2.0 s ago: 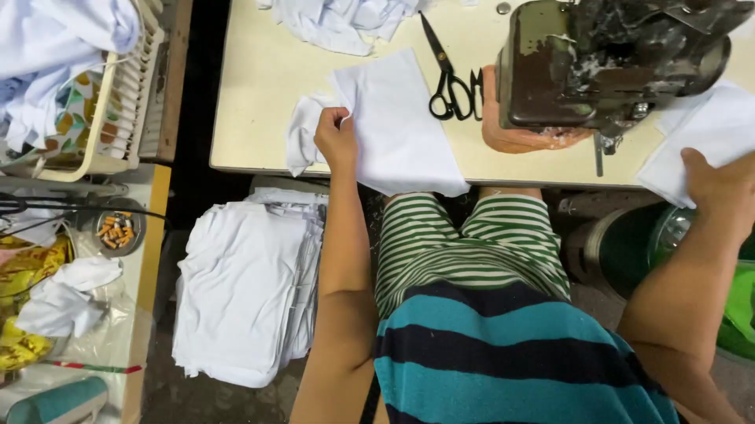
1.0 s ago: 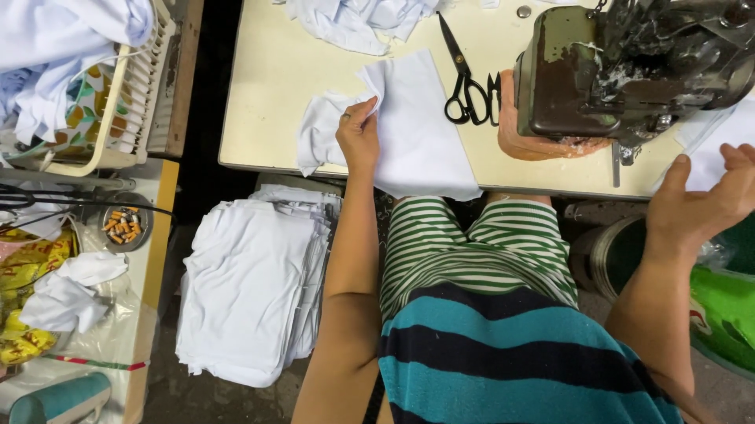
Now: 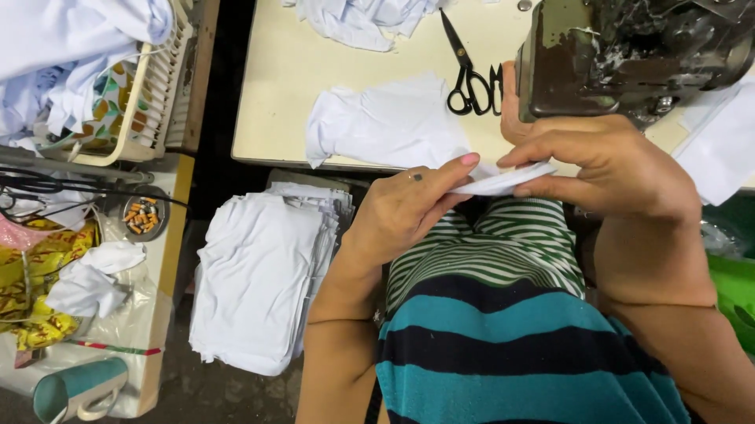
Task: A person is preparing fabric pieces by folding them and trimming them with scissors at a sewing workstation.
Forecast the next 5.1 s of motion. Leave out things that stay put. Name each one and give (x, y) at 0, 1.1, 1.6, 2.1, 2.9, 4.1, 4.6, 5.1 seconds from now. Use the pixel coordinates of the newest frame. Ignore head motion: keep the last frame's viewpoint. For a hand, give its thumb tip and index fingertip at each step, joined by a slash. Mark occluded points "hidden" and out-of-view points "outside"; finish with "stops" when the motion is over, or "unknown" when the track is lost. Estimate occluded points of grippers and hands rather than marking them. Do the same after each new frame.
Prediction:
large black scissors: (466, 67) (466, 67) (466, 67) (455, 60) (488, 210) (464, 194) (446, 166) (419, 128)
folded white fabric piece: (500, 179) (391, 176) (357, 111) (378, 118) (362, 113) (363, 111) (359, 110) (356, 108)
left hand: (462, 190)/(468, 160) (311, 234)/(310, 232) (418, 183)/(418, 172) (378, 110)/(357, 93) (429, 162)/(428, 162) (432, 159)/(433, 161) (426, 156)/(426, 157) (418, 157)/(421, 158)
right hand: (521, 193)/(505, 165) (498, 30)/(478, 25) (392, 7)/(395, 2) (464, 102)/(474, 69) (522, 208)/(497, 245) (484, 185)/(471, 222) (464, 155)/(453, 194) (435, 123)/(436, 157)

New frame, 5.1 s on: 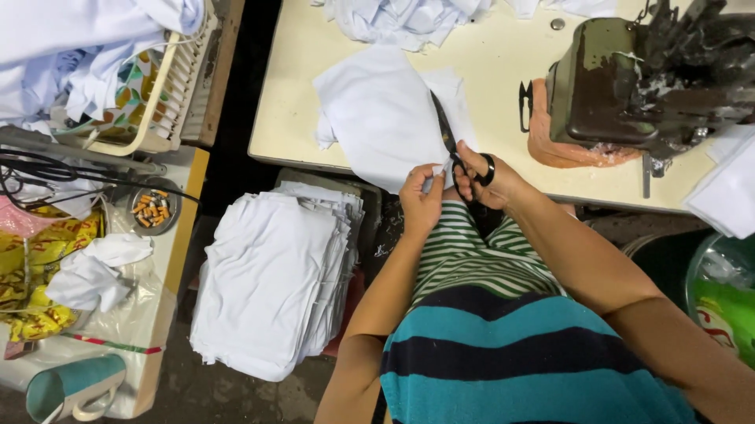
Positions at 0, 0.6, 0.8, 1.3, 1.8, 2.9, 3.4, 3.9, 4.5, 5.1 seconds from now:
large black scissors: (452, 147) (440, 131) (446, 132) (445, 114) (424, 100) (425, 56) (486, 150) (505, 211) (492, 215) (483, 205)
folded white fabric piece: (381, 119) (379, 117) (381, 123) (388, 126) (385, 126) (395, 129) (398, 121) (388, 113) stops
left hand: (440, 173)/(443, 174) (444, 177)/(442, 172) (444, 188)/(444, 187) (445, 198)/(444, 195) (446, 192)/(444, 191) (430, 188)/(431, 189) (423, 131)/(406, 111) (459, 168)/(454, 153) (449, 159)/(446, 162) (443, 156)/(444, 157)
right hand: (460, 140)/(457, 173) (451, 126)/(450, 160) (464, 119)/(451, 162) (461, 101)/(447, 145) (444, 84)/(434, 128) (428, 77)/(439, 105) (492, 176)/(499, 194) (531, 222)/(512, 255) (513, 221)/(502, 258) (504, 211)/(485, 247)

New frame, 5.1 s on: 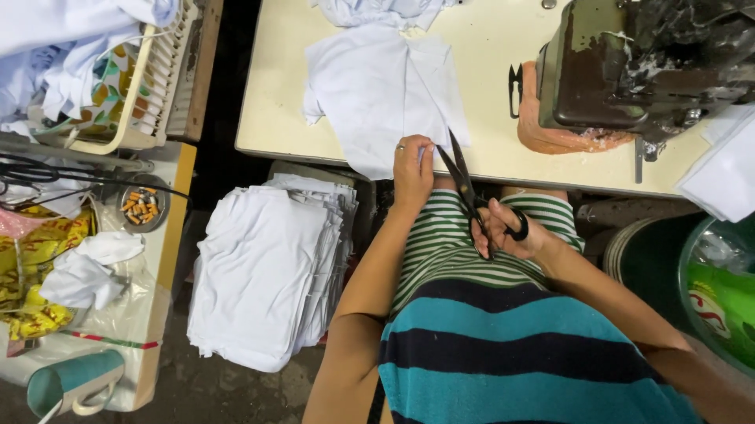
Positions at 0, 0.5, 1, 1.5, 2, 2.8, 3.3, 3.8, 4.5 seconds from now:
large black scissors: (467, 194) (467, 181) (463, 185) (464, 179) (448, 155) (428, 119) (427, 120) (427, 122) (437, 140)
folded white fabric piece: (375, 101) (377, 104) (378, 102) (378, 102) (373, 103) (369, 104) (371, 102) (372, 101) (376, 118)
left hand: (429, 145)/(431, 145) (448, 148)/(434, 137) (434, 157)/(434, 157) (443, 160)/(442, 157) (427, 162)/(427, 159) (411, 166)/(409, 168) (396, 110)/(387, 99) (376, 103)/(375, 92) (431, 131)/(415, 106)
right hand: (493, 199)/(475, 235) (485, 183)/(471, 216) (486, 185)/(468, 223) (477, 184)/(472, 216) (459, 155)/(454, 192) (446, 110)/(429, 149) (445, 113)/(425, 153) (442, 116)/(425, 158) (457, 135)/(437, 178)

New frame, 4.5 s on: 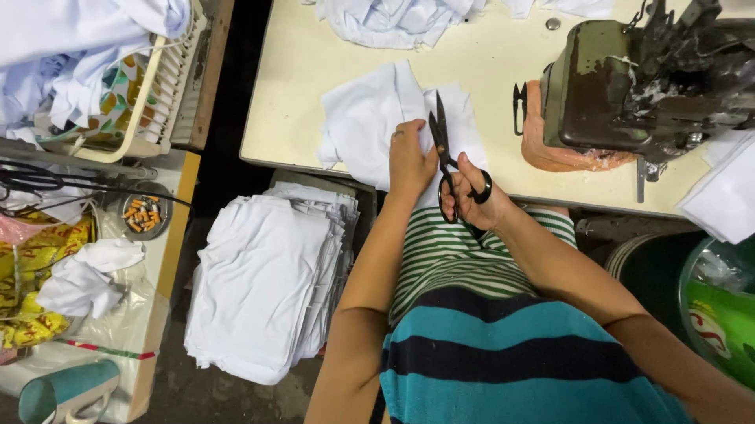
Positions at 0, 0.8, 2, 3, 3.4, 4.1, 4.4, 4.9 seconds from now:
large black scissors: (444, 155) (432, 137) (421, 97) (493, 184) (500, 221) (479, 207) (477, 207) (476, 216)
left hand: (437, 146)/(422, 121) (422, 129)/(421, 128) (416, 131)/(414, 132) (406, 115)/(406, 96) (448, 173)/(447, 172) (448, 171)/(447, 173) (453, 173)/(451, 163) (443, 177)/(443, 175)
right hand: (464, 151)/(442, 192) (444, 128)/(436, 165) (440, 76)/(423, 125) (498, 205)/(498, 215) (530, 231)/(506, 261) (500, 207)/(480, 240) (495, 214)/(486, 243) (500, 213)/(481, 251)

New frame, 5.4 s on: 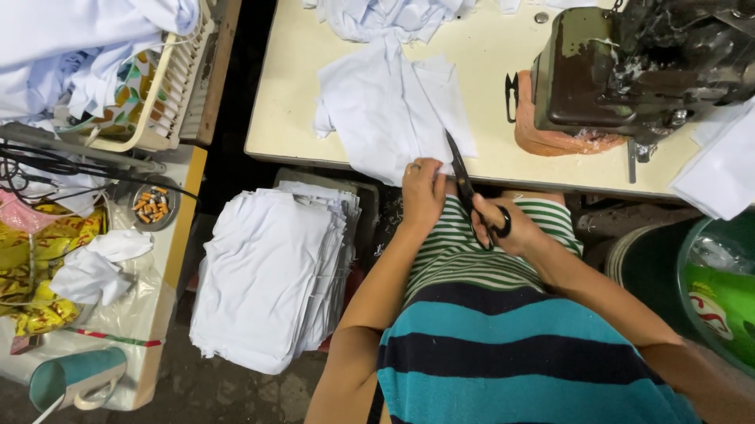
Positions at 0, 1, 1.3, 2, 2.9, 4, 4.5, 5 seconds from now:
large black scissors: (465, 188) (444, 135) (437, 126) (428, 100) (425, 62) (496, 208) (487, 207) (476, 182)
left hand: (441, 170)/(441, 169) (438, 191)/(432, 190) (436, 193)/(432, 191) (434, 202)/(431, 198) (417, 174)/(408, 154) (456, 164)/(451, 158) (451, 153)/(450, 157) (451, 155)/(450, 159)
right hand: (477, 193)/(473, 223) (463, 125)/(445, 168) (460, 113)/(443, 157) (436, 82)/(431, 119) (417, 75)/(430, 101) (525, 209)/(508, 243) (514, 208)/(500, 241) (494, 182)/(479, 216)

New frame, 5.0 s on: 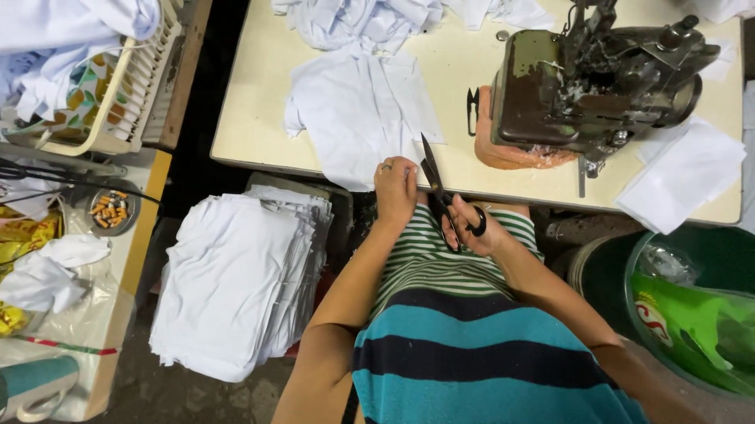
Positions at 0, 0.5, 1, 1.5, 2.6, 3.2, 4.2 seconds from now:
large black scissors: (439, 193) (431, 186) (426, 171) (412, 156) (402, 119) (421, 91) (463, 57)
folded white fabric piece: (353, 120) (350, 121) (353, 119) (351, 121) (361, 135) (377, 133) (399, 140)
left hand: (414, 166)/(414, 170) (411, 166)/(413, 164) (414, 171)/(414, 169) (399, 179)/(400, 179) (402, 218)/(401, 222) (422, 220)/(418, 215) (392, 86)/(395, 78)
right hand: (456, 193)/(442, 226) (445, 186)/(435, 220) (443, 168)/(430, 203) (426, 154)/(419, 186) (428, 109)/(404, 145) (422, 87)/(423, 119) (397, 103)/(390, 88)

